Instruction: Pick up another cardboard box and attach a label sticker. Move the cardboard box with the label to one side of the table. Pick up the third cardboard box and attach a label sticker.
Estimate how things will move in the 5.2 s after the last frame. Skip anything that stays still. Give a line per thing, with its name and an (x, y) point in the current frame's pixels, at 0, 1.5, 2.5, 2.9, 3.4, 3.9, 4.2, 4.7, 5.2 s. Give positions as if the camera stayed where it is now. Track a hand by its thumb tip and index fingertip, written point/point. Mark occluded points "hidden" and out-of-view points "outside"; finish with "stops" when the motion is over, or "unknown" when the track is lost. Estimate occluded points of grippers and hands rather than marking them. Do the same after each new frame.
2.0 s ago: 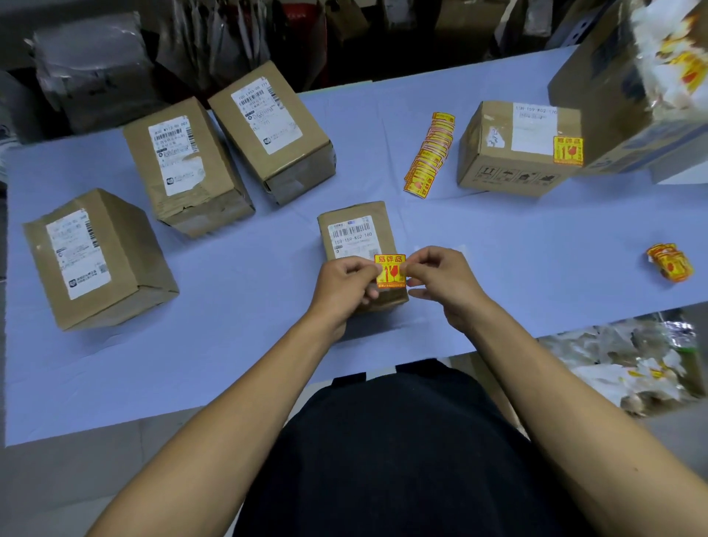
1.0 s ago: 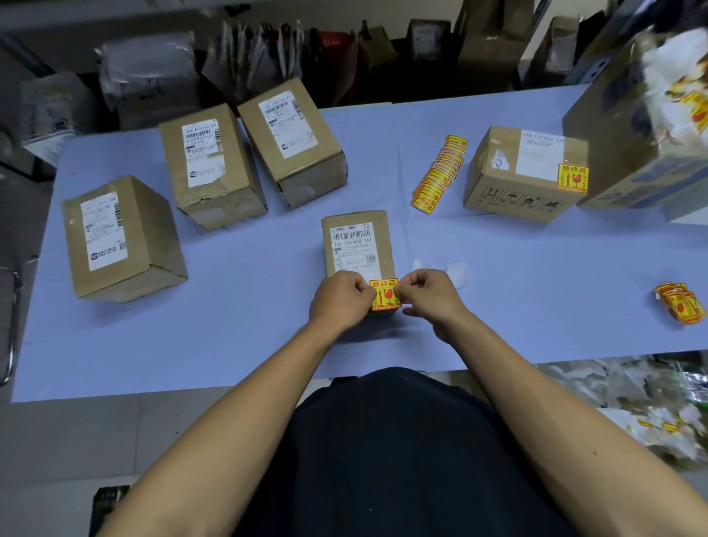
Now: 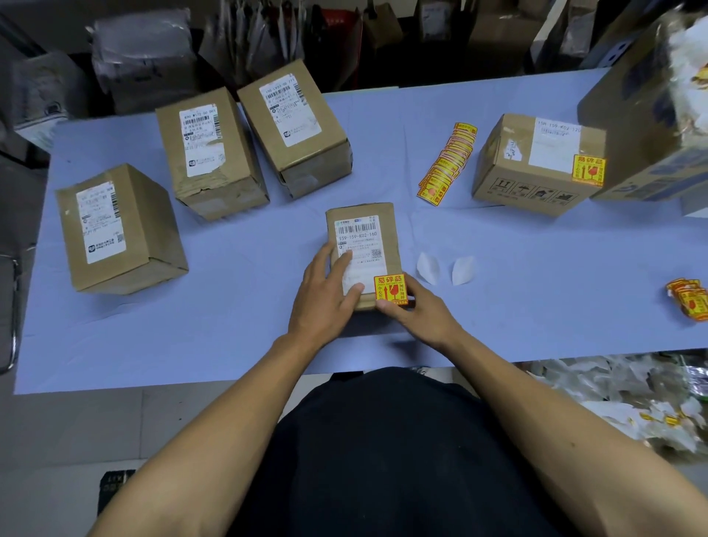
small narrow cardboard box: (366, 252) (406, 119) stops
taped cardboard box with shipping label: (295, 126) (295, 126) (295, 126) (295, 126) (296, 134) (300, 143) (300, 143) (320, 202) (340, 231)
yellow and red fragile sticker: (391, 289) (425, 146) (422, 139) stops
left hand: (358, 284)/(346, 251) (398, 93)/(393, 99) (331, 115)/(322, 85) (286, 138)/(275, 114) (305, 156)/(290, 122) (286, 126)/(242, 119) (289, 132)/(247, 120) (308, 200)/(268, 177) (329, 230)/(287, 202)
right hand: (377, 300)/(384, 275) (422, 89)/(410, 117) (392, 106)/(399, 93) (335, 126)/(336, 102) (326, 144)/(329, 118) (312, 115)/(330, 116) (312, 113)/(327, 120) (339, 184)/(349, 180) (360, 218)/(369, 214)

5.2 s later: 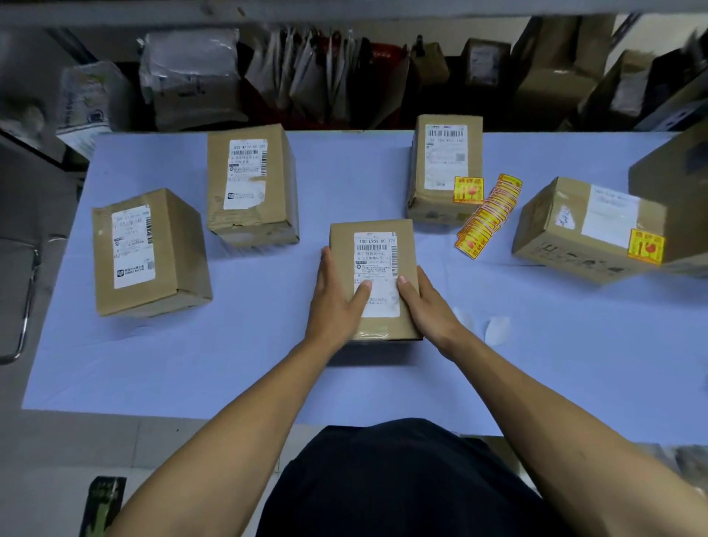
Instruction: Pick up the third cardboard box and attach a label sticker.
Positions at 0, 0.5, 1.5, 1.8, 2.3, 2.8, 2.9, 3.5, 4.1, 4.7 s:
yellow and red fragile sticker: hidden (470, 243) (478, 243) (485, 251) (427, 278) (409, 281) (410, 279) (392, 254) (390, 274) (393, 298)
left hand: (365, 281)/(323, 247) (408, 263)/(402, 224) (410, 262)/(403, 223) (409, 261)/(403, 221) (433, 272)/(430, 262) (399, 291)/(396, 288) (393, 280)/(397, 287) (374, 266)/(378, 273) (379, 269)/(386, 275) (391, 278)/(396, 290)
right hand: (400, 273)/(406, 264) (474, 253)/(478, 253) (472, 246)/(477, 258) (480, 252)/(494, 251) (426, 281)/(427, 261) (422, 261)/(414, 257) (422, 258)/(413, 255) (390, 271)/(396, 252) (407, 271)/(397, 265) (395, 272)/(388, 277)

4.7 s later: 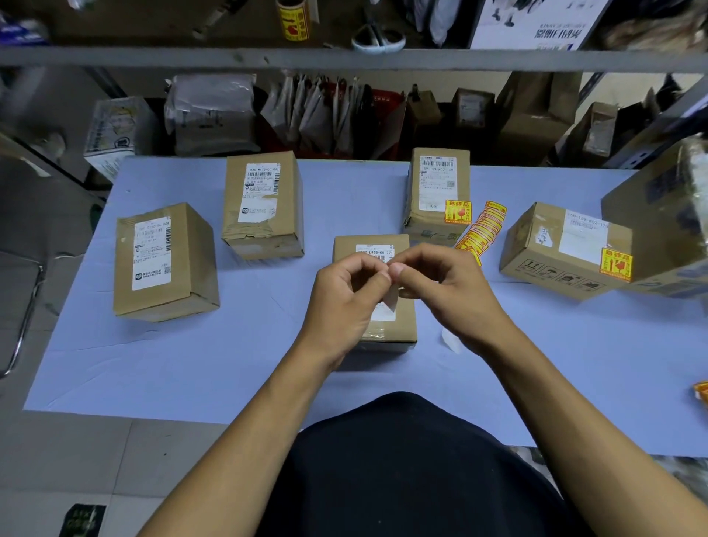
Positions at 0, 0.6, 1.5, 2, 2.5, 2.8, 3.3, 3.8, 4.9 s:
yellow and red fragile sticker: (391, 286) (446, 288) (492, 308) (465, 318) (424, 323) (413, 330) (410, 338) (404, 331) (403, 327)
white sticker backing paper: hidden (412, 297) (447, 335) stops
left hand: (389, 270)/(393, 279) (389, 315)/(399, 323) (482, 335)/(474, 319) (459, 320)/(464, 323) (409, 324)/(411, 320) (392, 328)/(393, 327) (385, 326)/(388, 334) (387, 324)/(391, 332) (386, 319)/(382, 326)
right hand: (392, 265)/(386, 270) (463, 277)/(457, 282) (513, 302)/(507, 309) (501, 307)/(491, 301) (440, 325)/(445, 328) (423, 326)/(429, 327) (417, 332)/(424, 333) (415, 329)/(422, 330) (414, 325)/(427, 328)

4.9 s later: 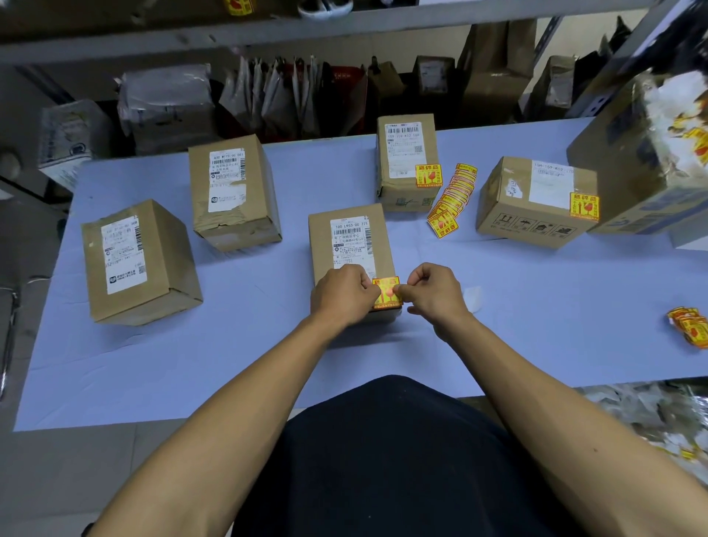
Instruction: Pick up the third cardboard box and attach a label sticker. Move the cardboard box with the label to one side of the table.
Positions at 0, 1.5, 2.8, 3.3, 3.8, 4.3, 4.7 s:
taped cardboard box with shipping label: (352, 257) (352, 257) (352, 259) (320, 183) (323, 159) stops
yellow and red fragile sticker: (386, 292) (386, 291) (385, 293) (351, 211) (349, 186) (346, 179) (356, 172)
left hand: (369, 287)/(365, 294) (372, 283)/(354, 290) (347, 260)/(320, 246) (310, 178)/(285, 173) (311, 148)/(298, 147) (301, 147)/(293, 143) (220, 175)/(208, 150)
right hand: (397, 290)/(410, 290) (394, 286)/(419, 285) (358, 266)/(368, 252) (325, 182)/(337, 175) (324, 154)/(347, 151) (324, 156)/(339, 149) (271, 170)/(276, 141)

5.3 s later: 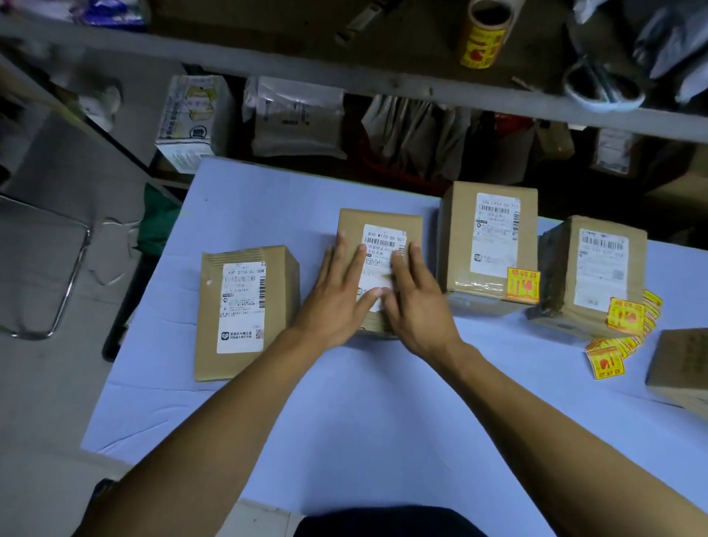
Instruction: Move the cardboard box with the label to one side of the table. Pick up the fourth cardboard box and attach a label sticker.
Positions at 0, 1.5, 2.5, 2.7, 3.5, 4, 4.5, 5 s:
worn cardboard box with torn shipping label: (376, 272) (485, 388) (527, 428) stops
yellow and red fragile sticker: hidden (618, 374) (618, 374) (618, 374) (621, 381) (624, 465) (602, 477) (571, 489)
left hand: (375, 290)/(359, 245) (483, 390)/(462, 357) (530, 410)/(507, 352) (587, 441)/(579, 380) (580, 436)/(572, 376) (609, 438)/(607, 431) (604, 475)/(600, 457) (593, 496)/(597, 475)
right hand: (386, 290)/(399, 256) (539, 394)/(514, 361) (592, 421)/(578, 400) (609, 416)/(612, 402) (620, 384)/(623, 392) (635, 461)/(634, 462) (613, 491)/(628, 517) (624, 507)/(627, 532)

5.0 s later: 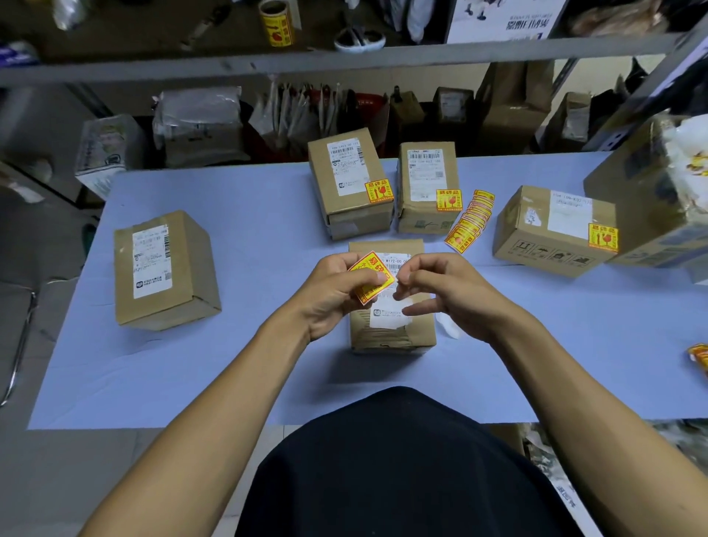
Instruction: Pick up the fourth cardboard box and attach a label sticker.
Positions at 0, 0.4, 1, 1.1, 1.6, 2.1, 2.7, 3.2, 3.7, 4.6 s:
yellow and red fragile sticker: (370, 277) (372, 278) (400, 272) (403, 277) (407, 297) (415, 290) (405, 304) (386, 290) (391, 282) (408, 289)
white sticker backing paper: hidden hidden hidden hidden hidden (432, 272) (419, 287) (453, 321) hidden hidden
left hand: (385, 278)/(389, 266) (386, 280)/(389, 268) (394, 278)/(400, 270) (398, 282)/(403, 273) (403, 299)/(400, 296) (403, 292)/(403, 288) (399, 290)/(408, 295) (364, 295)/(372, 300) (372, 290)/(376, 291) (395, 290)/(398, 293)
right hand: (400, 275)/(396, 283) (398, 278)/(395, 287) (401, 270)/(398, 279) (403, 273)/(400, 282) (411, 293)/(404, 303) (420, 292)/(415, 291) (431, 292)/(427, 300) (472, 321)/(472, 332) (416, 302)/(412, 279) (419, 295)/(423, 293)

